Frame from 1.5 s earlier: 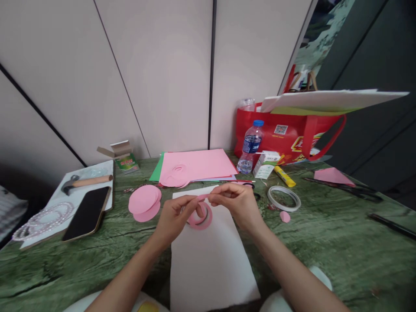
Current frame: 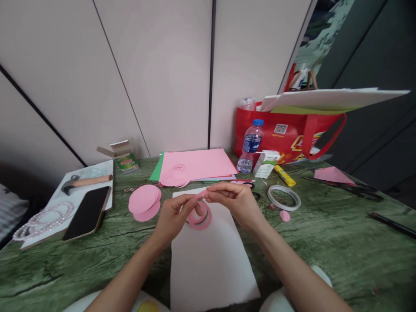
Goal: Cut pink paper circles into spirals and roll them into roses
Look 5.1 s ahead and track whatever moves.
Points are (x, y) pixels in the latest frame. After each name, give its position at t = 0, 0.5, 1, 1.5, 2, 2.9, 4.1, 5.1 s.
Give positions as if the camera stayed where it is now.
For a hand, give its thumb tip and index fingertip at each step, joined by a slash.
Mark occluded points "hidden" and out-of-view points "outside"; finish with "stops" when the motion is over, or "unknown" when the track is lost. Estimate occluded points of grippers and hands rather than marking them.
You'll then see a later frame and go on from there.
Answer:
pink paper spiral strip: (200, 213) (200, 213) (200, 213) (198, 212) (199, 213) (203, 217) (206, 219) (207, 219)

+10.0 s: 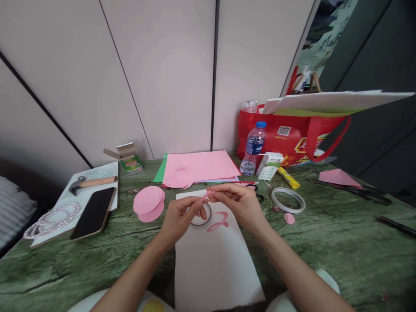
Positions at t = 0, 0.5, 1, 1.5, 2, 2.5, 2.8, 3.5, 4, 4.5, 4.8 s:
pink paper spiral strip: (217, 218) (218, 219) (218, 217) (217, 216) (217, 214) (217, 215) (215, 212) (216, 213) (216, 213) (214, 212) (209, 201)
right hand: (214, 194)/(211, 190) (212, 200)/(217, 196) (213, 196)/(211, 192) (212, 200)/(215, 198) (212, 197)/(211, 194) (212, 200)/(215, 198) (212, 197)/(210, 193) (212, 200)/(213, 197) (212, 197)/(210, 194) (211, 200)/(213, 199) (211, 196)/(208, 194)

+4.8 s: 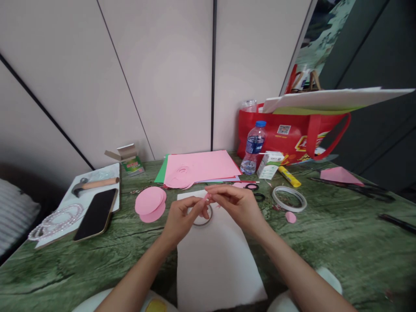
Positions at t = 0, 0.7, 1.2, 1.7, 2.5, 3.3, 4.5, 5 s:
pink paper spiral strip: (210, 200) (211, 202) (210, 201) (210, 203) (210, 204) (211, 206) (210, 210) (207, 207)

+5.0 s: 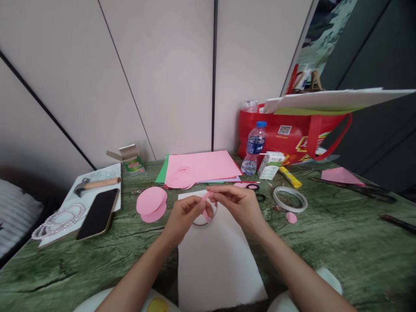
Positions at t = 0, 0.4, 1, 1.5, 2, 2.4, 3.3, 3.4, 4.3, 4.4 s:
left hand: (207, 202)/(211, 213) (211, 208)/(213, 208) (210, 208)/(212, 208) (212, 211)/(213, 208) (212, 212)/(211, 209) (214, 215)/(211, 207) (209, 205)/(214, 199) stops
right hand: (213, 194)/(210, 189) (214, 197)/(216, 193) (213, 196)/(211, 191) (212, 199)/(217, 197) (214, 197)/(212, 193) (212, 200)/(215, 199) (211, 200)/(214, 197) (211, 201)/(214, 198) (212, 199)/(209, 197) (212, 197)/(209, 195)

